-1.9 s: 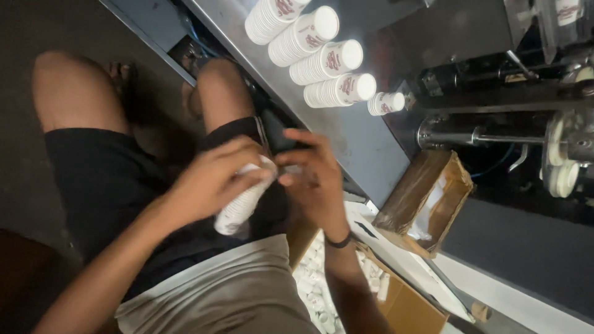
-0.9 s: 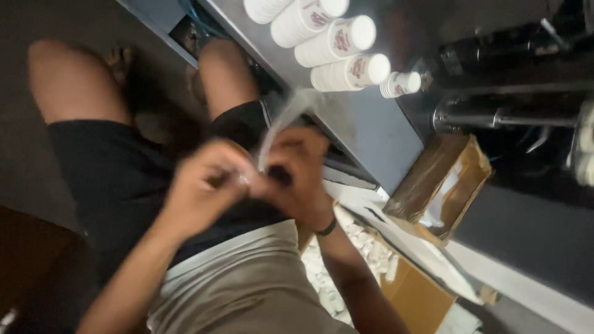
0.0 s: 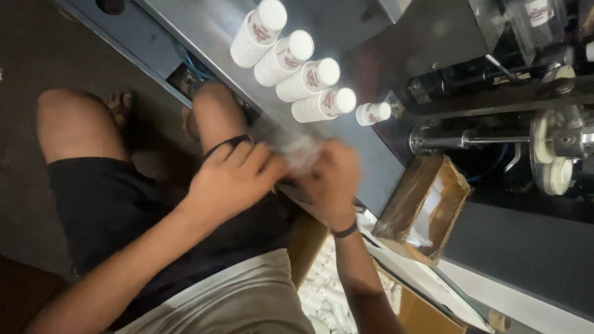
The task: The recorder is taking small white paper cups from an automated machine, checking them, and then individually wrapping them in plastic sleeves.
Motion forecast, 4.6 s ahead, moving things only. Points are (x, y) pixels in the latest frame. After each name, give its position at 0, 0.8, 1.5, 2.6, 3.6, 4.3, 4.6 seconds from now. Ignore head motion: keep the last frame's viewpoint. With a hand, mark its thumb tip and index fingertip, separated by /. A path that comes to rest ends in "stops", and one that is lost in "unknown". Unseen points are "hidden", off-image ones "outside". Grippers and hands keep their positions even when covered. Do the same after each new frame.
stack of white paper cups: (323, 105) (313, 191) (259, 206) hidden hidden hidden hidden
clear plastic sleeve: (292, 153) (307, 191) (254, 211) hidden hidden hidden hidden
clear plastic sleeve: hidden hidden hidden hidden (475, 244) (274, 181) (239, 135)
left hand: (270, 171)/(274, 164) (271, 179)/(278, 163) (255, 181)/(260, 172) (303, 196)/(301, 192) (277, 196)/(277, 198) (278, 198)/(280, 174) (242, 162)/(247, 158)
right hand: (300, 168)/(311, 162) (237, 226)/(252, 214) (329, 185)/(331, 165) (473, 209)/(477, 210) (521, 258)/(519, 256) (304, 168)/(310, 164) (241, 153)/(258, 123)

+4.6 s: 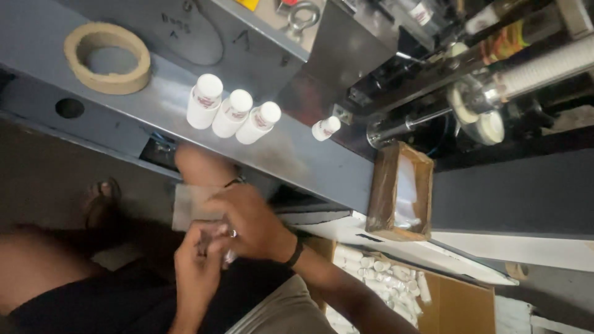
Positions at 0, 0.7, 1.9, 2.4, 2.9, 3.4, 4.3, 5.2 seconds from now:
stack of white paper cups: (258, 122) (258, 122) (258, 122) (258, 122) (246, 157) (246, 216) (245, 248) hidden
clear plastic sleeve: (204, 215) (213, 241) (193, 217) (244, 154) (249, 152) (242, 229) (248, 244) hidden
clear plastic sleeve: hidden hidden hidden hidden hidden hidden (291, 190) (229, 231)
left hand: (220, 234)/(222, 228) (212, 238)/(205, 251) (200, 232)/(201, 238) (232, 178)/(234, 170) (224, 194)/(236, 167) (236, 225)/(235, 203) (205, 242)/(208, 231) (215, 238)/(217, 240)
right hand: (213, 230)/(215, 198) (206, 258)/(208, 236) (221, 233)/(215, 233) (260, 149)/(264, 138) (258, 173)/(261, 164) (226, 231)/(221, 220) (284, 191)/(283, 168) (221, 242)/(226, 218)

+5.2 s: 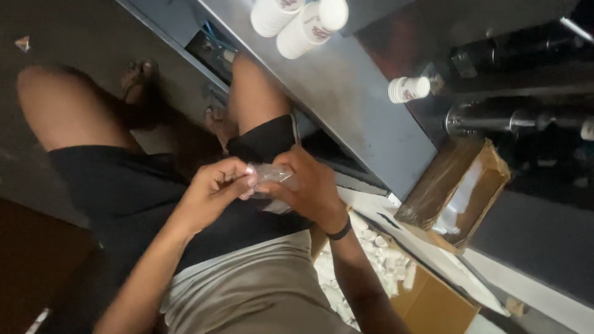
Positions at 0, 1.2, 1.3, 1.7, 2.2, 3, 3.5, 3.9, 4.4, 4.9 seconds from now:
stack of white paper cups: (312, 28) (312, 28) (312, 28) (312, 28) (300, 104) (256, 181) (198, 117) hidden hidden hidden
stack of white paper cups: outside outside outside outside outside outside outside outside (568, 200) (307, 137)
clear plastic sleeve: (270, 182) (211, 163) (249, 160) outside (311, 103) (257, 192) (209, 125) hidden hidden hidden
left hand: (253, 181)/(253, 183) (260, 172)/(261, 180) (258, 164)/(254, 166) (313, 72)/(333, 54) (274, 127)/(280, 107) (284, 163)/(286, 145) (256, 241)/(264, 237) (342, 239)/(344, 226) (333, 219)/(337, 215) (281, 115)/(263, 49)
right hand: (258, 190)/(274, 168) (261, 184)/(263, 178) (270, 175)/(267, 169) (388, 39)/(396, 15) (289, 152)/(290, 145) (290, 167)/(292, 150) outside outside outside (345, 188)/(367, 152)

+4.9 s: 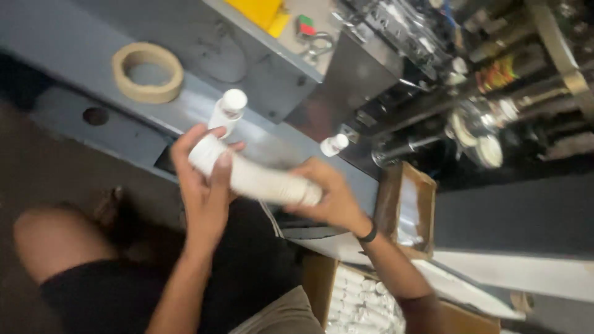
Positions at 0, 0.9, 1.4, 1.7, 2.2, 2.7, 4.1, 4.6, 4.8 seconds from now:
stack of white paper cups: (249, 174) (220, 133) (211, 127) (205, 131) (210, 122) (203, 123) (221, 115) stops
short stack of white paper cups: hidden hidden (275, 131) (234, 117) (259, 110) (237, 113) (333, 139) (334, 128) (334, 128)
left hand: (224, 160)/(200, 128) (239, 150)/(215, 132) (232, 154)/(204, 134) (238, 143)/(209, 125) (239, 141)/(208, 123) (236, 140)/(209, 122) (230, 195)/(226, 187) (233, 195)/(224, 185) (247, 204)/(231, 188)
right hand: (291, 203)/(295, 172) (238, 135)/(246, 110) (272, 140)/(283, 117) (230, 131)/(243, 98) (245, 127)/(266, 91) (231, 132)/(245, 94) (320, 146)/(337, 135) (312, 159)/(337, 148) (243, 197)/(258, 173)

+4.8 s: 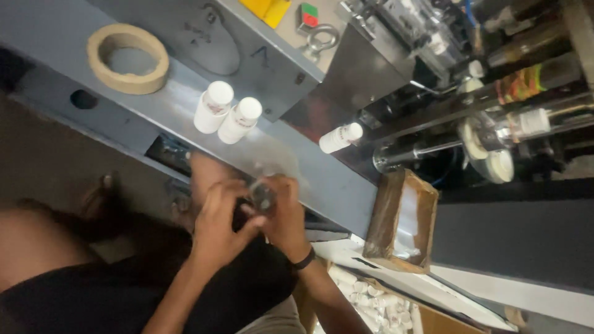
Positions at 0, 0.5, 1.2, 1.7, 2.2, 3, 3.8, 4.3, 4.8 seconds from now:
stack of white paper cups: (239, 121) (239, 121) (239, 121) (239, 121) (252, 136) (266, 208) (85, 235) hidden hidden
clear plastic sleeve: (260, 197) (176, 241) (177, 198) (224, 188) (250, 137) (264, 206) (95, 242) hidden hidden
left hand: (257, 213)/(241, 194) (149, 233)/(158, 244) (193, 224)/(192, 226) (213, 214)/(213, 201) (236, 179)/(243, 157) (223, 217)/(216, 208) (130, 277)/(136, 266) (296, 267)/(295, 248) (139, 202)/(132, 206)
right hand: (252, 204)/(270, 179) (213, 219)/(216, 206) (216, 237)/(214, 238) (235, 202)/(241, 193) (263, 150)/(264, 136) (206, 253)/(213, 238) (360, 184)/(364, 174) (430, 190)/(432, 191) (411, 208)/(416, 203)

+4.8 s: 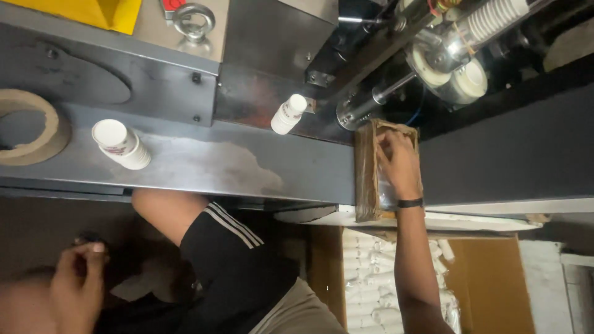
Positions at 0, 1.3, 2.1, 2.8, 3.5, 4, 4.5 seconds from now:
left hand: (99, 247)/(99, 252) (127, 260)/(112, 257) (129, 259)/(115, 255) stops

